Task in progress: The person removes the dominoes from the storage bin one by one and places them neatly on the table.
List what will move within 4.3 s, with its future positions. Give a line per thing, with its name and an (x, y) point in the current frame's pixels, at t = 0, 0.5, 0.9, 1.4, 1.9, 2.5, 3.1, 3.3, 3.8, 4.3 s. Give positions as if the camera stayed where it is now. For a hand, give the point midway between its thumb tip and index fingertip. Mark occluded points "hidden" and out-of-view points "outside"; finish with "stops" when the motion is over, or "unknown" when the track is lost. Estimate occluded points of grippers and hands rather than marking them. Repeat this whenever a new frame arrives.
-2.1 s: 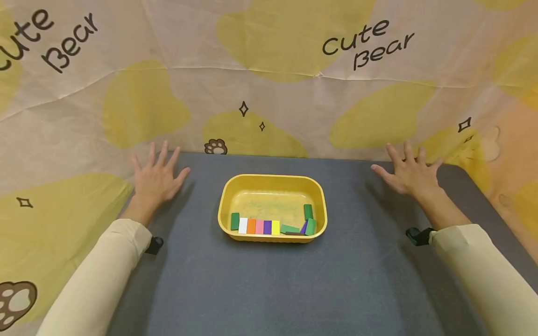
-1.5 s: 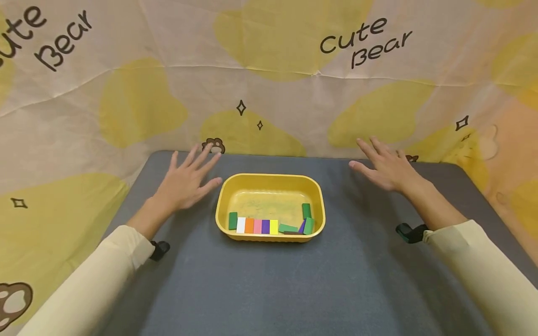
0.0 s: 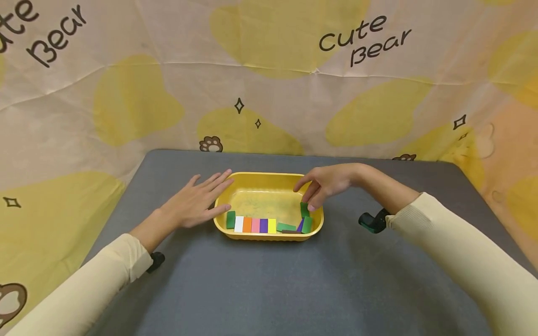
light green domino: (307, 225) (307, 225) (307, 225) (305, 227) (301, 227) (298, 227) (296, 228) (296, 226) (306, 185) (325, 163)
right hand: (297, 201) (294, 207) (290, 213) (289, 216) (288, 219) (285, 222) (290, 224) (290, 217) (305, 181) (326, 161)

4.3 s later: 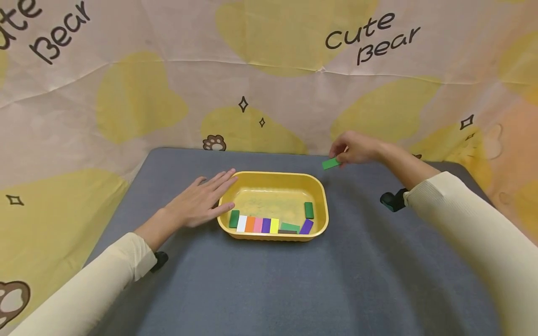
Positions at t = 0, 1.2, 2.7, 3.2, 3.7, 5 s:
light green domino: (330, 163) (340, 171) (339, 175) stops
right hand: (331, 161) (341, 167) (341, 173) (342, 174) (341, 171) (296, 191)

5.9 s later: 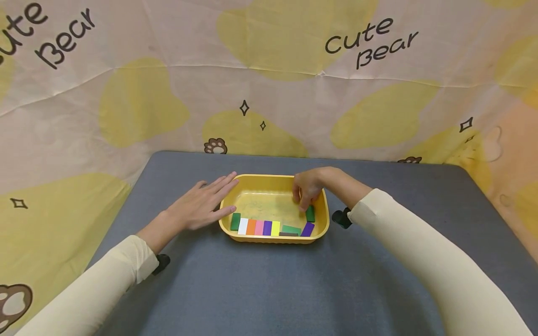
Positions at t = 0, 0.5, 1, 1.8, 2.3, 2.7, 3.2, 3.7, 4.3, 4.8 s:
dark green domino: (310, 215) (311, 217) (311, 224) (311, 226) (311, 227) (309, 221) (306, 198) (313, 178) (334, 158) (353, 164)
right hand: (296, 209) (297, 211) (300, 216) (300, 219) (301, 218) (301, 213) (303, 192) (314, 173) (336, 153) (355, 161)

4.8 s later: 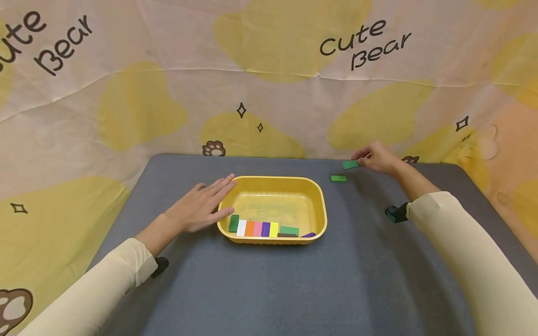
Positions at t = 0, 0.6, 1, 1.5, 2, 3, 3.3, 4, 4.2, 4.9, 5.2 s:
dark green domino: (351, 164) (358, 174) (356, 178) stops
right hand: (352, 161) (361, 171) (359, 175) (361, 175) (361, 175) (343, 160) (320, 165) (286, 195) (281, 205) (280, 226) (279, 230)

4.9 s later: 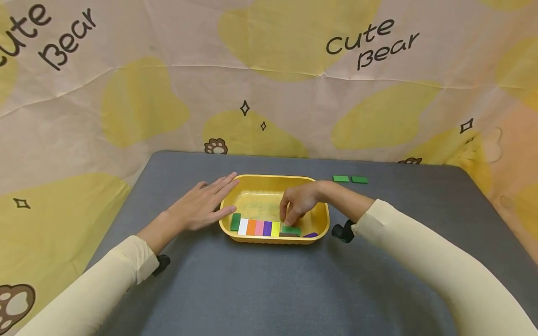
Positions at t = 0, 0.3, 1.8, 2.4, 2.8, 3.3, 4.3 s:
purple domino: (310, 235) (310, 235) (314, 226) (314, 220) (308, 215) (306, 196) (326, 171)
light green domino: (291, 230) (291, 231) (301, 234) stops
right hand: (282, 225) (280, 228) (308, 225) (307, 217) (299, 211) (296, 190) (324, 167)

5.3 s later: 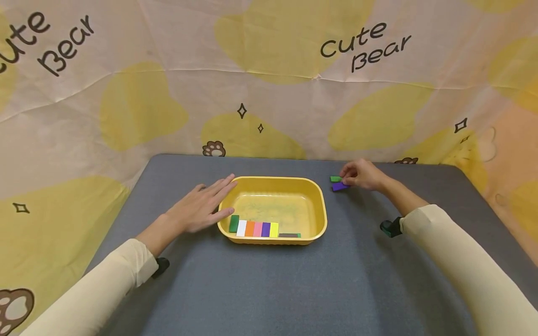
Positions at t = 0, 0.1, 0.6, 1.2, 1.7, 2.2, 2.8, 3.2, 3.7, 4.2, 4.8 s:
right hand: (340, 180) (339, 181) (340, 182) (341, 182) (341, 187) (341, 178) (308, 175) (289, 190) (280, 215) (282, 229) (284, 234)

